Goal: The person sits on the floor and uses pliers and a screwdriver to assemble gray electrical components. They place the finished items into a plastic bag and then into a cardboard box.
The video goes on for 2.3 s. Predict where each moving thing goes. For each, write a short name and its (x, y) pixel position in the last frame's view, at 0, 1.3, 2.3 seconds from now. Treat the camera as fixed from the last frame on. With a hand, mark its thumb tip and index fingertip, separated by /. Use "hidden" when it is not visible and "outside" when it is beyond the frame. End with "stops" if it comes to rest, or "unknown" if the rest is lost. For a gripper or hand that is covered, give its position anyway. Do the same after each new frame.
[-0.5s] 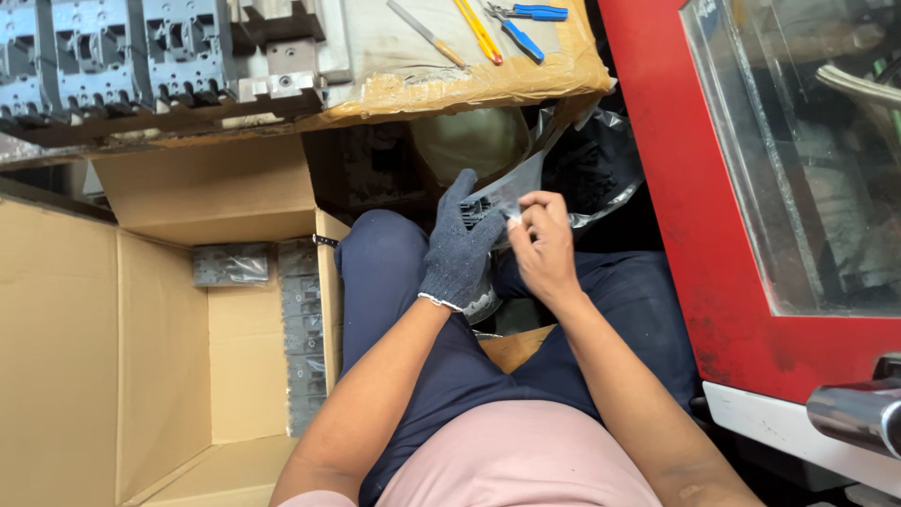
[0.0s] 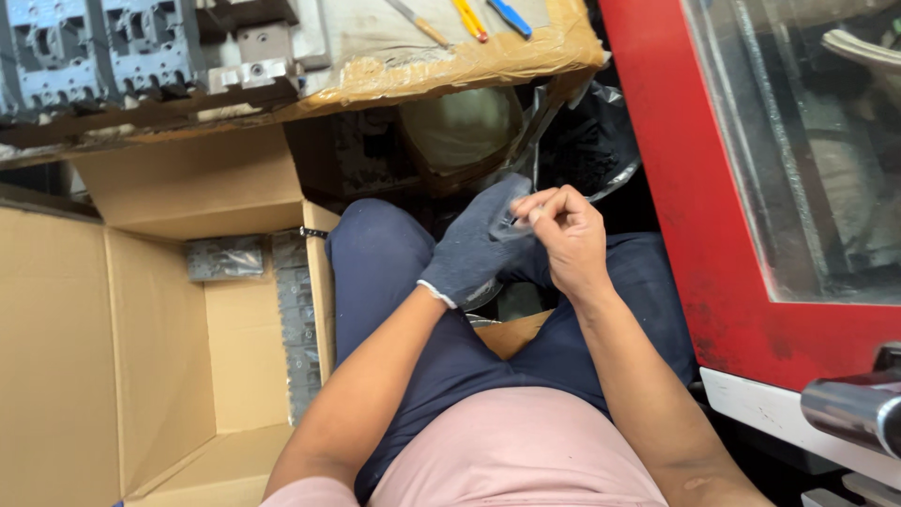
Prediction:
gray component in clear plastic bag: (504, 232) (196, 273) (191, 298)
left hand: (526, 232)/(519, 192) (183, 283)/(169, 268) (211, 270)/(192, 277)
right hand: (533, 210)/(541, 217) (393, 271)/(376, 234) (491, 252)/(486, 237)

